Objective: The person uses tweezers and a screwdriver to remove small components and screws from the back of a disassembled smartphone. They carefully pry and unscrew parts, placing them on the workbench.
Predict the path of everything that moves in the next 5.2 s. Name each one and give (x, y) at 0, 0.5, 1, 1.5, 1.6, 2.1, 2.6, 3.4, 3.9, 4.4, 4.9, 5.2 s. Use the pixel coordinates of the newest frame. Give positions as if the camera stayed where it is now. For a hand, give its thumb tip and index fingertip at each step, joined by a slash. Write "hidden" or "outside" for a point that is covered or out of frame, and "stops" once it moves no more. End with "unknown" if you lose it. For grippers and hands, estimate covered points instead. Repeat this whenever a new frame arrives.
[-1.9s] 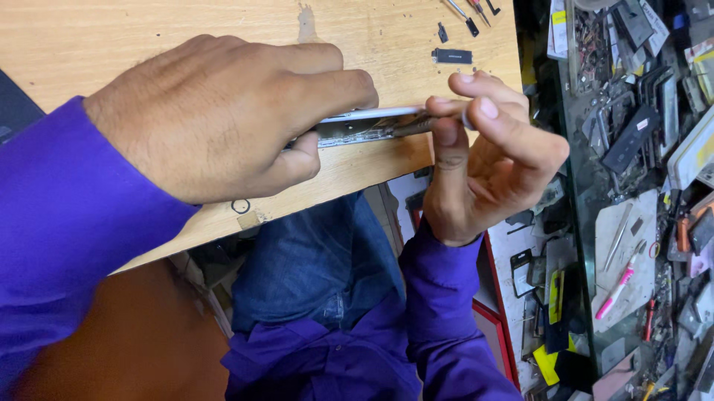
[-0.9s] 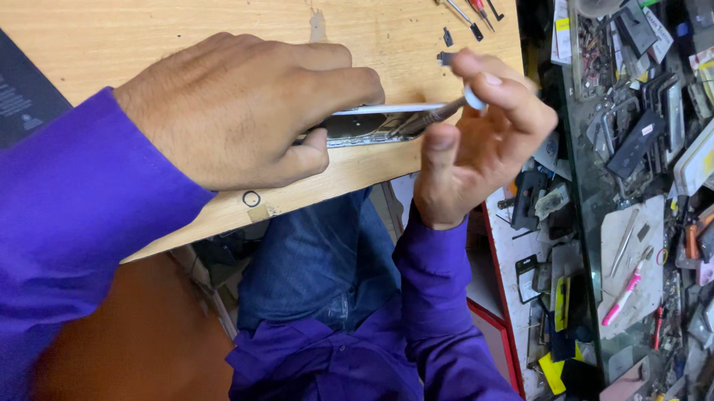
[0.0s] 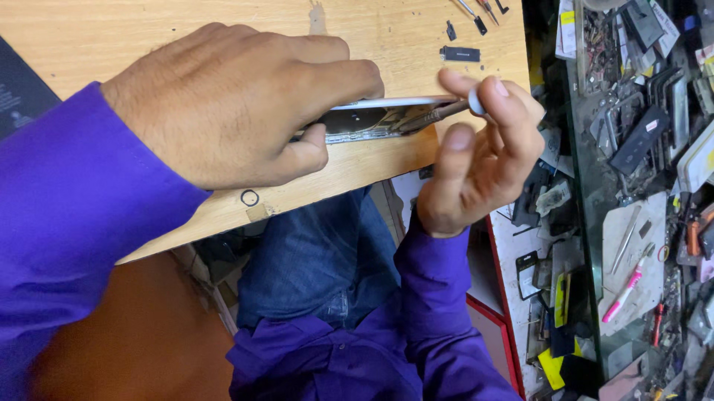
white smartphone back housing: (351, 120) (352, 116) (340, 93) (336, 87) (334, 94) (334, 74) (264, 84) (312, 101) (335, 106) (342, 103) (346, 102) (343, 109)
silver precision screwdriver: (442, 113) (503, 141) (525, 90) (570, 95) (575, 101) (591, 126) (472, 4) outside (531, 112) (421, 115) (411, 108) (398, 101)
left hand: (305, 134)/(353, 99) (303, 134)/(352, 87) (290, 112)/(319, 66) (281, 106)/(297, 62) (286, 109)/(299, 65) (300, 91)/(312, 49) (240, 102)/(243, 67) (287, 116)/(298, 80) (297, 106)/(323, 70) (301, 107)/(329, 72) (304, 111)/(337, 71) (303, 105)/(333, 73)
right hand: (447, 123)/(502, 95) (471, 127)/(588, 144) (516, 91)/(535, 69) (520, 101)/(576, 75) (533, 103)/(587, 78) (552, 122)/(612, 102) (440, 31)/outside outside (487, 105)/(654, 121) (390, 126)/(489, 115) (428, 106)/(513, 99) (413, 88)/(455, 78)

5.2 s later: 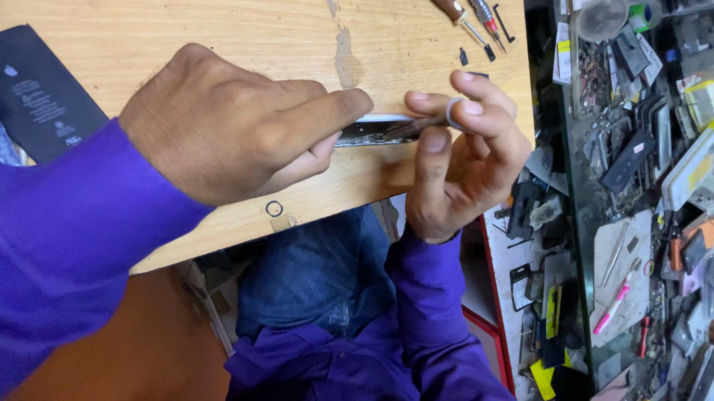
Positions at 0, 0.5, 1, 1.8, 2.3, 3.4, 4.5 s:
white smartphone back housing: (363, 130) (366, 126) (365, 131) (364, 130) (351, 141) (342, 124) (341, 124)
silver precision screwdriver: (417, 125) (426, 124) (424, 131) (438, 162) outside (573, 132) (384, 133)
left hand: (322, 125)/(355, 96) (324, 117)/(355, 96) (321, 126)/(352, 99) (322, 132)/(346, 100) (302, 130)/(316, 110) (294, 114)/(317, 90) (302, 124)/(314, 97)
right hand: (432, 113)/(476, 105) (437, 124)/(472, 102) (426, 132)/(467, 118) (424, 160)/(527, 184) (441, 1)/outside (508, 107)/(680, 139) (387, 133)/(444, 114)

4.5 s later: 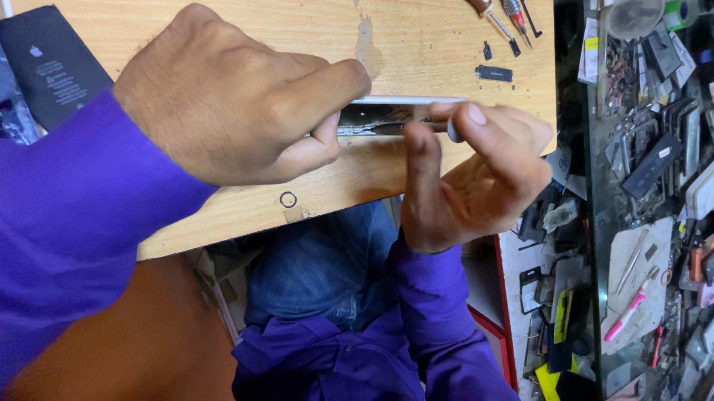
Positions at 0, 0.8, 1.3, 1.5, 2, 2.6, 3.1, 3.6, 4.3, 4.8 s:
white smartphone back housing: (364, 116) (357, 120) (360, 120) (360, 120) (361, 122) (358, 118) (365, 128) (364, 132) (358, 127) (360, 126)
silver precision screwdriver: (407, 128) (404, 122) (405, 116) (396, 124) (398, 127) (405, 140) (620, 62) outside (587, 117) (409, 137)
left hand: (324, 115)/(339, 87) (322, 118)/(331, 93) (315, 116)/(326, 92) (316, 117)/(331, 91) (317, 117)/(331, 90) (318, 114)/(335, 86) (317, 116)/(346, 84) (318, 124)/(330, 98) (315, 126)/(339, 88) (318, 130)/(334, 92)
right hand: (409, 128)/(472, 111) (422, 106)/(471, 100) (413, 114)/(466, 96) (419, 113)/(464, 96) (407, 120)/(456, 109) (403, 142)/(462, 139) (604, 69)/(693, 61) (408, 6)/outside (527, 115)/(697, 118) (372, 140)/(472, 145)

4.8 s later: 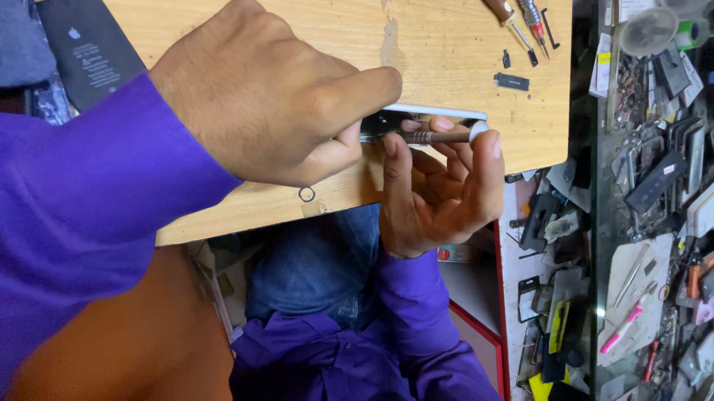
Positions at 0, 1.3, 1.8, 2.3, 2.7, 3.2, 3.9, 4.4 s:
silver precision screwdriver: (433, 137) (410, 127) (410, 138) (406, 147) (419, 155) (609, 51) (618, 39) outside
right hand: (394, 138)/(497, 147) (409, 115)/(458, 114) (418, 131)/(460, 127) (406, 147)/(434, 151) (389, 157)/(448, 169) (614, 100)/outside (592, 40)/(642, 11) (439, 2)/outside

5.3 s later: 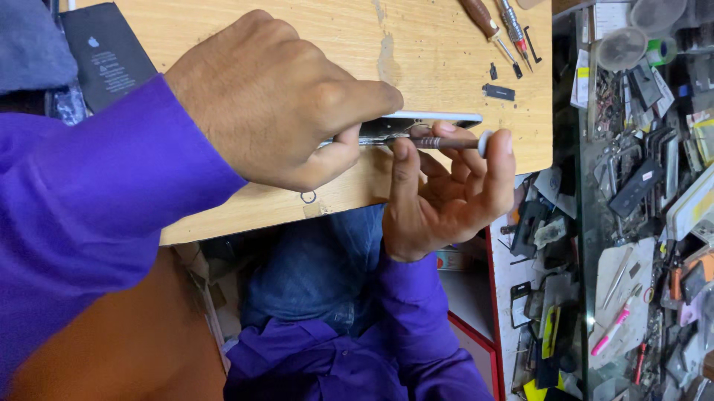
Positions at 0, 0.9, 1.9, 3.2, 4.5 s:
silver precision screwdriver: (435, 143) (416, 132) (416, 121) (410, 156) outside
left hand: (343, 127)/(373, 105) (342, 124)/(368, 102) (344, 123)/(383, 101) (336, 126)/(370, 102) (332, 137)/(357, 112)
right hand: (400, 143)/(508, 142) (412, 123)/(469, 121) (415, 123)/(456, 101) (400, 154)/(458, 151) (439, 16)/outside

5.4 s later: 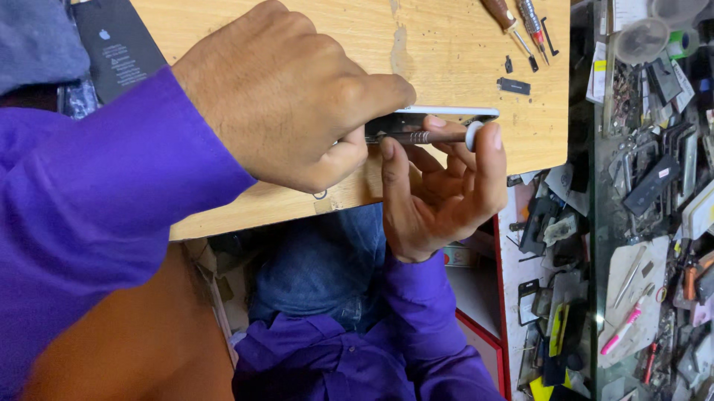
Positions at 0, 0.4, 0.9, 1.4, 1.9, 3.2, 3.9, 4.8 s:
silver precision screwdriver: (426, 137) (427, 134) (421, 128) (425, 134) (421, 126) (406, 141) (425, 146) (492, 142)
right hand: (385, 143)/(495, 143) (389, 138)/(496, 137) (404, 134)/(483, 127) (415, 136)/(493, 131) (408, 121)/(467, 114) (423, 137)/(449, 123) (412, 149)/(491, 131) (488, 142)/(594, 125)

